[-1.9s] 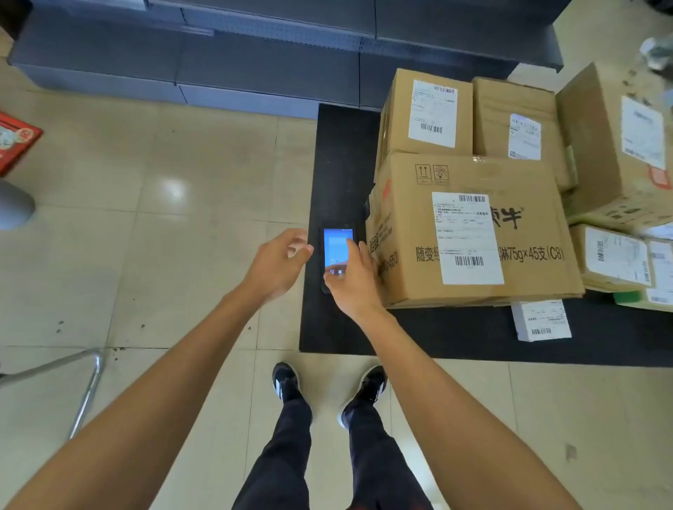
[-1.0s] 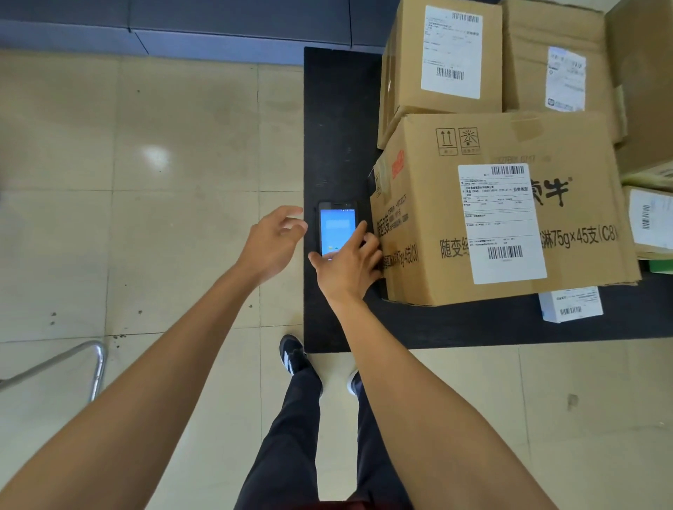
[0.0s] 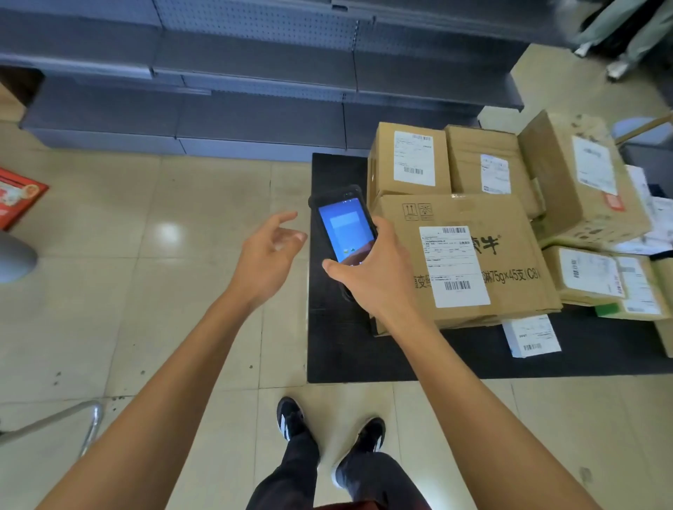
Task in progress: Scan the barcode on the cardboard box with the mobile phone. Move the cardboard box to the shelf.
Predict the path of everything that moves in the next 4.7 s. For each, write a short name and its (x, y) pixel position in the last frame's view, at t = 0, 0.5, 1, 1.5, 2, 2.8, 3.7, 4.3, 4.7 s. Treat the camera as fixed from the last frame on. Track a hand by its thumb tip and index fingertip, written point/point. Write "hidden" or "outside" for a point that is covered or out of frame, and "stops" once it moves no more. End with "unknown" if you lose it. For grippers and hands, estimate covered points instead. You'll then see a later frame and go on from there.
black mobile phone scanner: (348, 233) (464, 282) (508, 344) (509, 359) (505, 353) (400, 344) (335, 325) (339, 327) (354, 346)
left hand: (304, 235)/(301, 214) (417, 301)/(417, 262) (428, 327)/(445, 308) (419, 324)/(438, 309) (417, 326)/(437, 307) (328, 319)/(337, 301) (301, 338)/(310, 327) (317, 319)/(326, 308) (370, 311)/(378, 290)
right hand: (330, 263)/(375, 220) (455, 313)/(497, 287) (505, 380)/(539, 357) (507, 396)/(540, 377) (503, 390)/(540, 374) (381, 382)/(421, 338) (317, 344)/(356, 322) (325, 348)/(339, 313) (422, 339)/(433, 305)

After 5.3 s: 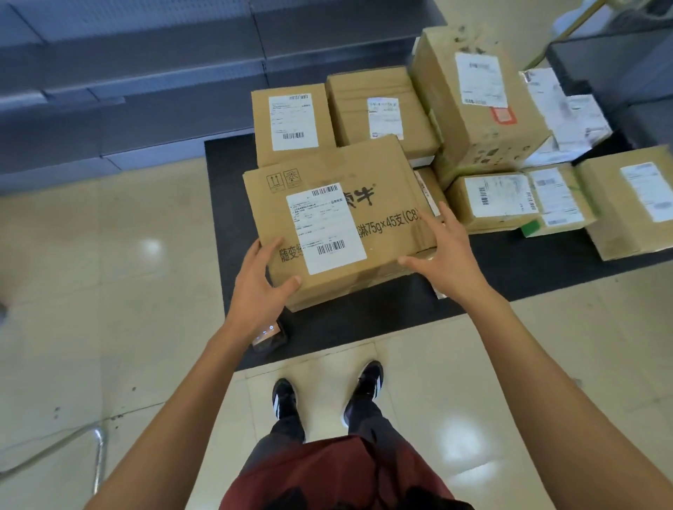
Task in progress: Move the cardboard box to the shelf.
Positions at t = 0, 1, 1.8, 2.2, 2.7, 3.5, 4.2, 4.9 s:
large cardboard box with Chinese print: (339, 221) (323, 192) (668, 158) outside outside outside outside outside
left hand: (297, 278)/(279, 238) (277, 286)/(246, 210) (577, 243)/(660, 127) outside outside outside outside outside
right hand: (400, 260)/(419, 208) (387, 271)/(436, 188) outside outside outside outside outside outside

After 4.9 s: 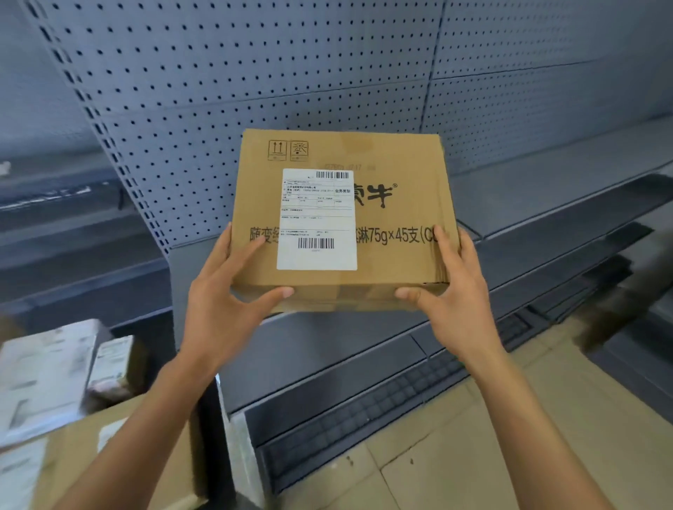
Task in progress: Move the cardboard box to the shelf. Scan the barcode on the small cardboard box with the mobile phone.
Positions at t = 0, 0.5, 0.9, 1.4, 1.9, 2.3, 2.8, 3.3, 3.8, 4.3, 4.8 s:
large cardboard box with Chinese print: (344, 219) (292, 229) (278, 236) (277, 226) (268, 225) (263, 224) (263, 224) (263, 224) hidden hidden hidden
left hand: (289, 292)/(264, 236) (275, 266)/(236, 221) (245, 251)/(215, 214) (235, 230)/(211, 200) (235, 231)/(209, 202) (250, 250)/(215, 214) (163, 338)/(121, 308) unknown
right hand: (397, 289)/(436, 224) (366, 242)/(370, 192) (337, 219)/(335, 181) (324, 203)/(324, 173) (323, 203)/(326, 173) (339, 213)/(334, 190) (236, 295)/(219, 275) outside unknown

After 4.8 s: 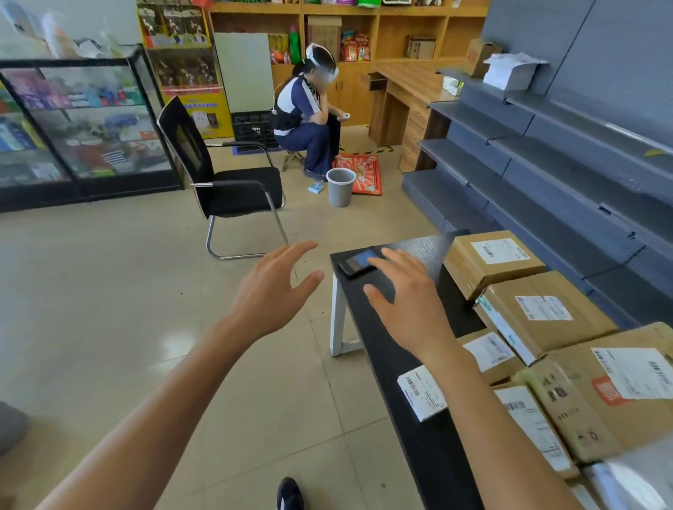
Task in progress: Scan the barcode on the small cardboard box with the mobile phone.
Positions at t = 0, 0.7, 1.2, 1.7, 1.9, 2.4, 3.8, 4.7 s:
black mobile phone scanner: (359, 263) (359, 263) (359, 263) (359, 263) (359, 263) (364, 256) (443, 332) (468, 335)
left hand: (319, 267)/(314, 238) (345, 197)/(346, 183) (370, 194)/(372, 184) (377, 211)/(383, 206) (370, 216)/(377, 213) (364, 222)/(372, 220) (426, 306)/(442, 308) (433, 340)/(456, 341)
right hand: (366, 280)/(370, 252) (370, 219)/(377, 204) (386, 223)/(395, 211) (376, 252)/(393, 248) (358, 257)/(381, 262) (344, 254)/(378, 263) (419, 337)/(457, 359) (443, 346)/(474, 370)

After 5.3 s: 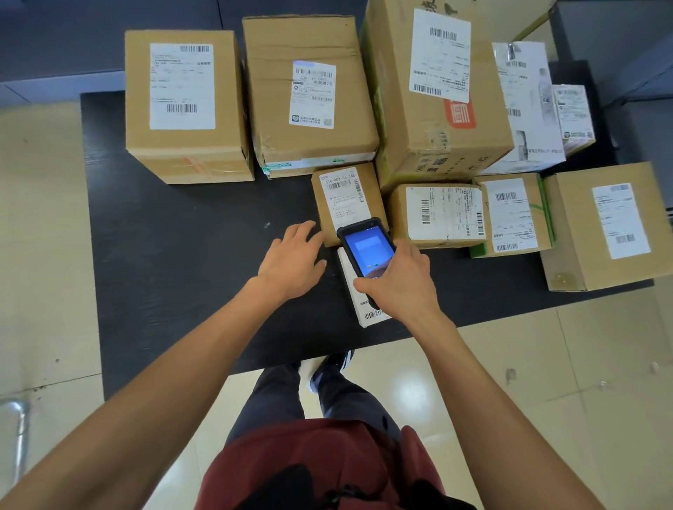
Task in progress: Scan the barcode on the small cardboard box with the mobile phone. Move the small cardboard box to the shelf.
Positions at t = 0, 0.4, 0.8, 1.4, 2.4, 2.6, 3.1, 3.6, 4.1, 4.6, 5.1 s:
black mobile phone scanner: (370, 253) (304, 257) (270, 262) (261, 257) stops
small flat cardboard box with white label: (348, 198) (348, 198) (348, 198) (348, 198) (340, 198) (333, 196) (440, 172) outside outside outside outside
left hand: (322, 261)/(321, 230) (258, 267)/(253, 245) (216, 284)/(212, 266) (253, 267)/(249, 250) (323, 227)/(320, 211) (309, 235)/(309, 207) (384, 218)/(396, 166) outside outside outside outside
right hand: (357, 280)/(388, 247) (291, 286)/(324, 246) (253, 288)/(288, 252) (283, 262)/(306, 239) (353, 238)/(362, 208) (343, 245)/(357, 209) (461, 229)/(517, 200) outside outside outside outside

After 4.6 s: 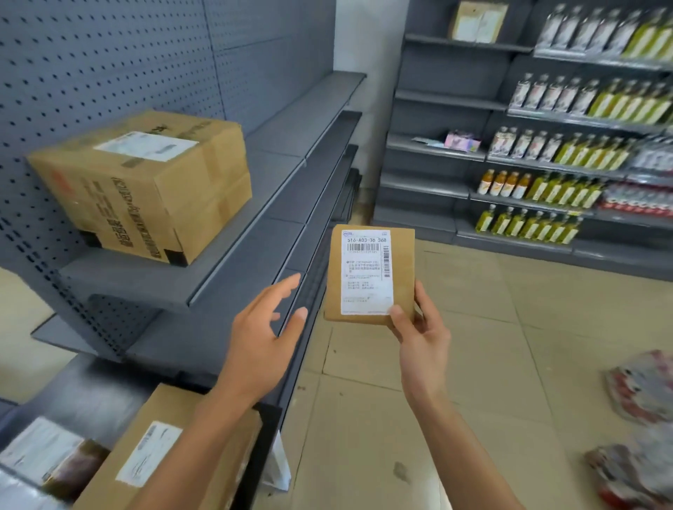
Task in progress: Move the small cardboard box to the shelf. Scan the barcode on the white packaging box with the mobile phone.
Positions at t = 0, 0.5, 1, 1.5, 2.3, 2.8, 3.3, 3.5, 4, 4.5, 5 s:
small flat cardboard box with white label: (370, 273) (400, 215) (383, 167) (316, 147) (237, 167) (226, 168) (223, 169) (220, 167) (220, 167) (220, 167) hidden
left hand: (301, 309)/(302, 276) (354, 230)/(356, 207) (351, 178)/(350, 160) (303, 151)/(298, 137) (271, 152)/(260, 143) (265, 151)/(253, 143) (268, 148)/(258, 140) (272, 147)/(260, 140) (288, 161)/(273, 158) (329, 216)/(312, 216) (432, 345)/(426, 359)
right hand: (392, 312)/(410, 280) (419, 234)/(435, 215) (403, 177)/(411, 162) (334, 142)/(337, 132) (262, 140)/(259, 133) (254, 141)/(249, 135) (256, 139)/(248, 134) (264, 138)/(255, 134) (281, 158)/(271, 156) (299, 210)/(286, 210) (363, 305)/(334, 300)

